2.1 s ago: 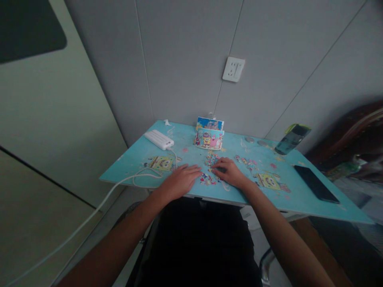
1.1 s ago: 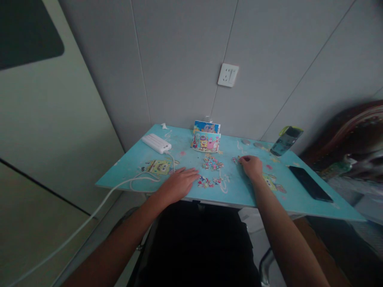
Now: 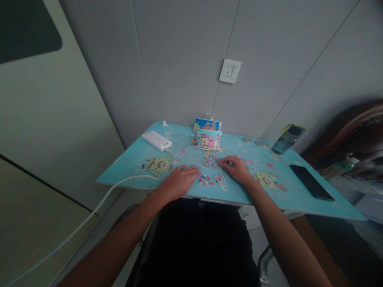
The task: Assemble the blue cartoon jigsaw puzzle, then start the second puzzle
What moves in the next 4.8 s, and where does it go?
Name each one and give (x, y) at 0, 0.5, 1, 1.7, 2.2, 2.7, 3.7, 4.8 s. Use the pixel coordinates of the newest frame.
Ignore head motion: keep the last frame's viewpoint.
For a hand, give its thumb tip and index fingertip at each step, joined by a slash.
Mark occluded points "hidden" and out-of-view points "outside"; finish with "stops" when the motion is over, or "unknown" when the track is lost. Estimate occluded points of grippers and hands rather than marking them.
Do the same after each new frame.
small jigsaw piece: hidden hidden hidden (217, 162) (236, 157) hidden hidden hidden
right hand: (220, 164)/(219, 163) (226, 160)/(225, 159) (225, 160)/(224, 157) (220, 162)/(219, 161) (235, 159)/(234, 157) (218, 164)/(217, 163) (220, 163)/(220, 161) (226, 158)/(222, 159)

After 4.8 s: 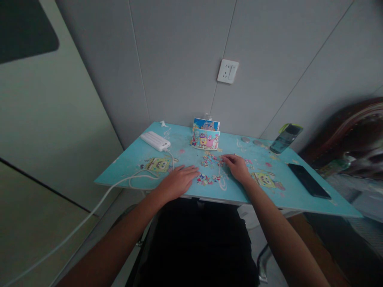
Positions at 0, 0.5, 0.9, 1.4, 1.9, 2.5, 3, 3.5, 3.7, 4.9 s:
small jigsaw piece: hidden hidden (218, 162) (223, 158) (224, 155) (219, 158) (217, 160) (216, 160) (214, 162) (212, 167)
right hand: (224, 158)/(221, 158) (223, 158)/(220, 158) (221, 162)/(219, 162) (224, 156)/(221, 155) (227, 154)/(224, 153) (223, 159)/(221, 156) (220, 162)/(217, 159) (219, 163)/(216, 159) (217, 165)/(215, 162) (214, 168)/(211, 165)

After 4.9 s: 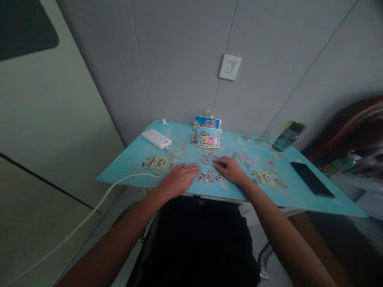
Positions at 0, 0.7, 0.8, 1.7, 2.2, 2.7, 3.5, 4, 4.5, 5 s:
small jigsaw piece: hidden hidden hidden hidden (217, 160) (219, 160) (237, 154) (242, 154) (241, 154) hidden
right hand: (215, 166)/(212, 163) (215, 166)/(216, 164) (216, 165)/(216, 164) (218, 166)/(217, 167) (218, 163)/(218, 160) (221, 161)/(220, 162) (237, 155)/(237, 155) (243, 155)/(243, 154) (243, 154)/(242, 154) (228, 159)/(227, 158)

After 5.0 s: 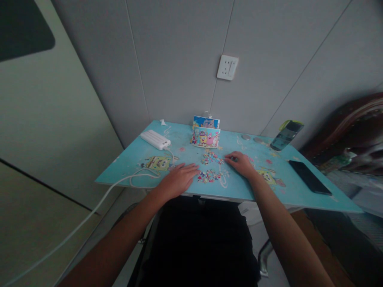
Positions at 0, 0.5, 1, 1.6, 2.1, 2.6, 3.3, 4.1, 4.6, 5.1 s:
right hand: (227, 159)/(226, 158) (223, 163)/(223, 162) (224, 162)/(222, 159) (224, 163)/(218, 161) (226, 162)/(220, 161) (225, 162)/(219, 158) (225, 164)/(221, 164) (217, 159)/(216, 157) (218, 158)/(217, 157) (225, 154)/(224, 155)

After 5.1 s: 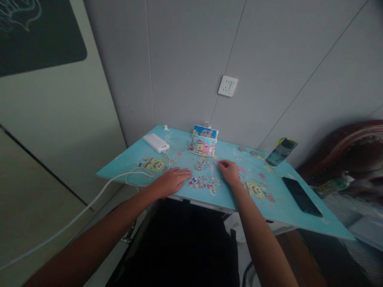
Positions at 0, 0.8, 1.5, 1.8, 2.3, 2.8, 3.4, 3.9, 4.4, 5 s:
small jigsaw piece: hidden (207, 161) (217, 159) (218, 160) (225, 160) (226, 160) (224, 161) hidden hidden hidden
right hand: (219, 164)/(218, 164) (209, 162)/(208, 162) (218, 158)/(218, 154) (221, 157)/(220, 155) (226, 158)/(226, 156) (225, 160)/(225, 157) (226, 160)/(225, 158) (215, 163)/(214, 163) (201, 171)/(200, 171) (200, 167)/(201, 166)

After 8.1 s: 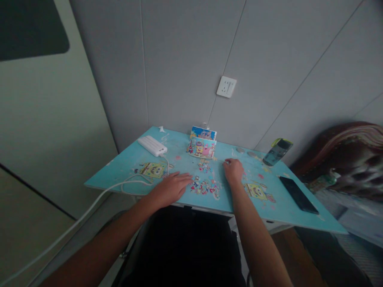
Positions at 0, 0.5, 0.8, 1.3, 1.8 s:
small jigsaw piece: hidden (200, 165) (203, 162) (194, 170) (195, 171)
right hand: (224, 163)/(223, 161) (201, 166)/(201, 164) (205, 163)/(204, 163) (197, 170)/(197, 170) (198, 171)/(197, 171)

